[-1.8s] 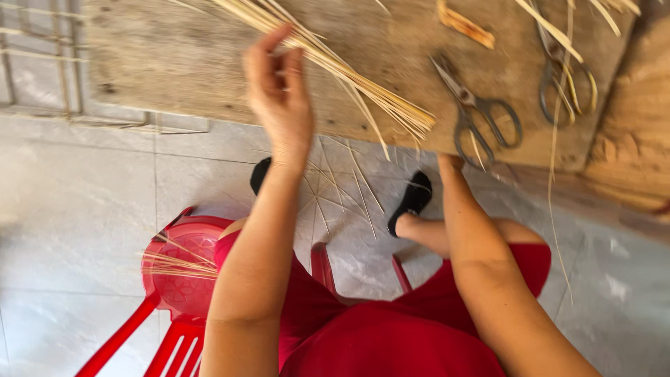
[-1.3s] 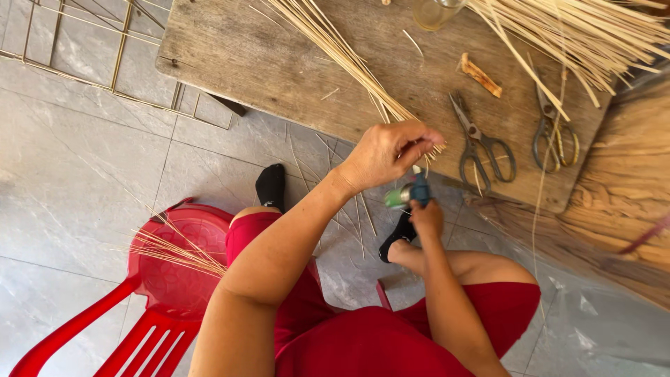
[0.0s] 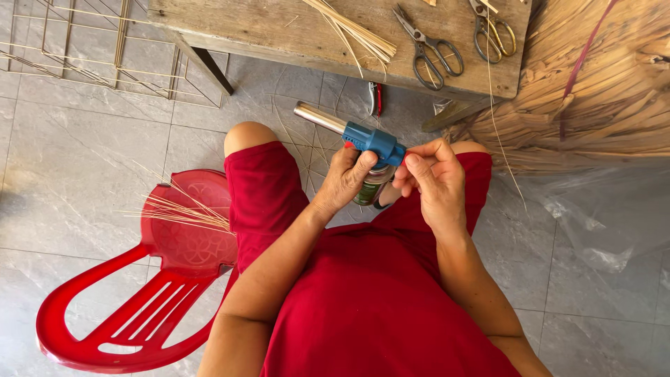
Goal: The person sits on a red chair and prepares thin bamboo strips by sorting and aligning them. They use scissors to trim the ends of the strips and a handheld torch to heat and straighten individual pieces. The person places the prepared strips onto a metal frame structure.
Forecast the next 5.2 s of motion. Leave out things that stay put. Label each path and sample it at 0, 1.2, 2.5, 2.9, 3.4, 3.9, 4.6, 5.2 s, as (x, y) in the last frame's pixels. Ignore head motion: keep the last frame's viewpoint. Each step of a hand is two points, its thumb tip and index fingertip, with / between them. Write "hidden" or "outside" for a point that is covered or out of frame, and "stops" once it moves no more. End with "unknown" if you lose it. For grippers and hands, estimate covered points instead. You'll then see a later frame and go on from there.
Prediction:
blue gas torch with green canister: (377, 153) (379, 146) (354, 163) (354, 161) (357, 157) (351, 153) (356, 151) (357, 151)
left hand: (372, 154)/(382, 153) (369, 135)/(383, 153) (363, 213)/(354, 157) (364, 208)/(353, 159) (365, 200)/(354, 152) (360, 192)/(341, 130) (365, 191)/(344, 126) (367, 190)/(345, 125)
right hand: (415, 156)/(413, 157) (392, 171)/(407, 154) (332, 184)/(337, 147) (331, 185)/(336, 143) (332, 182)/(341, 136) (351, 179)/(371, 181) (361, 172)/(372, 185) (362, 171)/(373, 185)

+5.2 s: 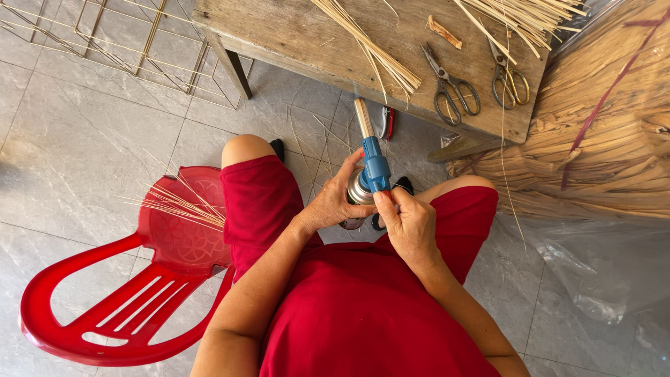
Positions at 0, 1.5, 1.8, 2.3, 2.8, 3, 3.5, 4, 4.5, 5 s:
blue gas torch with green canister: (374, 174) (375, 173) (375, 173) (375, 173) (375, 174) (379, 174) (401, 186) (427, 176) (411, 177) (416, 181)
left hand: (377, 213)/(364, 147) (378, 214)/(365, 147) (379, 214)/(365, 147) (379, 214)/(366, 147) (378, 214)/(366, 147) (383, 216)/(370, 147) (397, 226)/(394, 176) (360, 86)/(355, 77) (378, 41)/(342, 46) (364, 49)/(339, 48)
right hand: (378, 194)/(385, 209) (380, 193)/(382, 210) (381, 193)/(382, 211) (381, 193)/(381, 211) (381, 195)/(383, 211) (375, 209)/(390, 206) (375, 203)/(385, 158) (400, 186)/(409, 162) (384, 190)/(401, 156) (391, 188)/(409, 156)

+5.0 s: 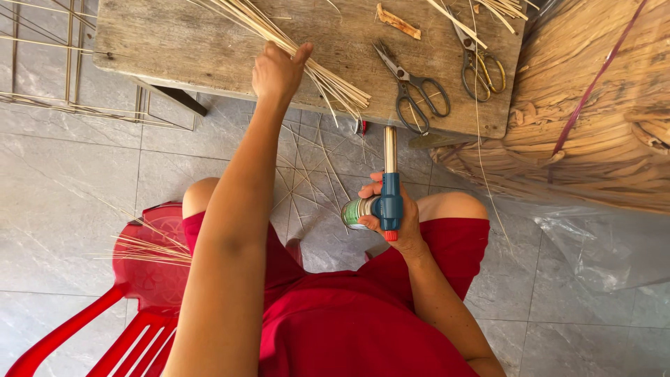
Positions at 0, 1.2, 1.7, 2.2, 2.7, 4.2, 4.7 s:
blue gas torch with green canister: (384, 208) (395, 235) (394, 230) (394, 230) (391, 231) (391, 202) (397, 216)
bundle of thin bamboo strips: (278, 38) (278, 38) (278, 38) (278, 38) (278, 38) (229, 5) (188, 34)
left hand: (309, 52)/(281, 53) (391, 269)/(379, 189) (389, 265)/(382, 189) (391, 265)/(382, 189) (390, 267)/(377, 189) (294, 47)/(273, 54) (237, 81)/(240, 82)
right hand: (358, 222)/(374, 178) (389, 264)/(408, 274) (392, 258)/(404, 271) (393, 257)/(403, 268) (380, 270)/(402, 267) (368, 206)/(378, 178) (374, 216)/(388, 190)

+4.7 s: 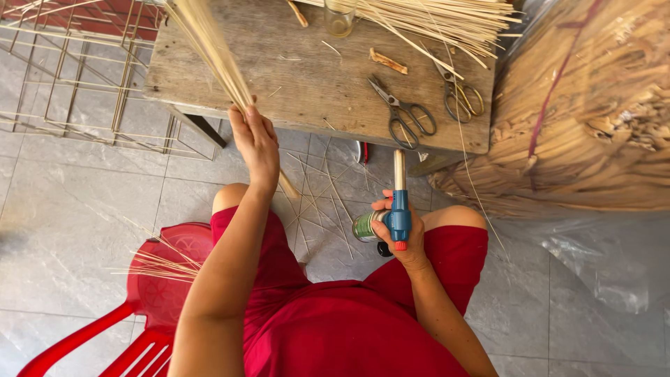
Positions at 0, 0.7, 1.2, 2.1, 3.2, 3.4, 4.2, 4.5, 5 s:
blue gas torch with green canister: (393, 221) (384, 227) (378, 227) (377, 227) (378, 224) (380, 225) (366, 263) (381, 256) (388, 248)
bundle of thin bamboo strips: (222, 65) (342, 59) (317, 74) (275, 112) stops
single long bamboo strip: hidden hidden hidden hidden hidden (313, 87) (372, 127) stops
left hand: (255, 105)/(258, 106) (283, 91)/(282, 87) (279, 92)/(279, 76) (283, 83)/(282, 81) (286, 79)/(287, 76) (274, 122)/(281, 115) (280, 199)/(281, 192) (272, 208)/(274, 201) (263, 213)/(265, 206)
right hand: (372, 222)/(384, 197) (363, 230)/(375, 201) (357, 231)/(367, 203) (356, 231)/(366, 202) (357, 228)/(368, 199) (360, 230)/(370, 202) (347, 280)/(342, 245) (359, 271)/(357, 235) (365, 262)/(365, 230)

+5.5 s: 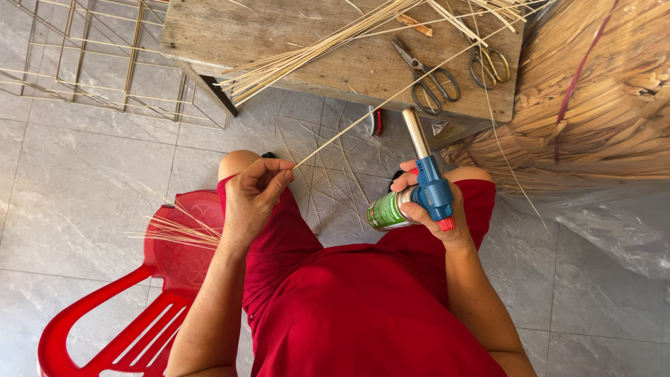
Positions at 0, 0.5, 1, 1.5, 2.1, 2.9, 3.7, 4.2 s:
blue gas torch with green canister: (425, 196) (443, 188) (429, 193) (419, 190) (402, 184) (404, 179) stops
single long bamboo strip: (408, 87) (408, 91) (307, 99) (373, 95) (476, 113) (477, 100) stops
left hand: (289, 172)/(290, 166) (277, 183)/(278, 176) (329, 188)/(326, 166) (379, 219)/(379, 158) (397, 229)/(383, 170) stops
right hand: (401, 205)/(404, 172) (420, 195)/(421, 169) (406, 203)/(408, 164) (391, 206)/(393, 163) (393, 220)/(411, 154) (422, 203)/(437, 208) (428, 204)/(437, 209) (430, 204)/(438, 209)

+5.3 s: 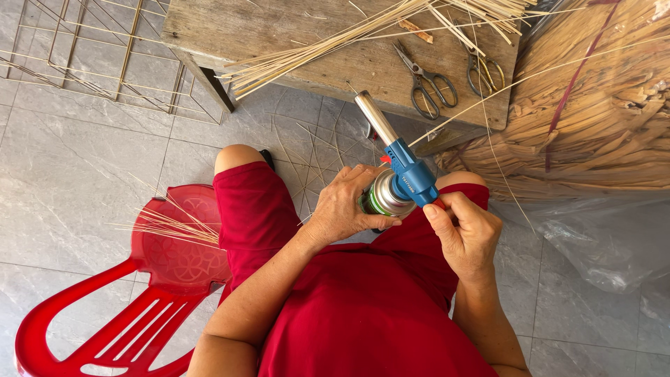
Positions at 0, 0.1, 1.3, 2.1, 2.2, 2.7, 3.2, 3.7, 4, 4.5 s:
blue gas torch with green canister: (405, 179) (406, 179) (406, 178) (400, 181) (398, 181) (402, 201) (429, 212) (438, 198) (442, 197) (448, 194)
single long bamboo strip: (476, 104) (477, 103) (478, 100) (477, 97) (477, 98) (428, 126) (443, 95) (439, 101) (417, 99) (416, 99)
left hand: (400, 228)/(387, 171) (400, 228)/(388, 171) (400, 227)/(388, 170) (397, 227)/(383, 172) (395, 227)/(381, 175) (378, 230)/(370, 182) (275, 186)/(283, 175) (266, 192)/(273, 181) stops
right hand: (430, 203)/(434, 211) (430, 203)/(435, 212) (430, 200)/(434, 210) (411, 214)/(427, 204) (403, 219)/(426, 188) (383, 215)/(386, 187) (413, 225)/(410, 203) (424, 204)/(423, 188) (430, 204)/(428, 188) (436, 200)/(435, 183)

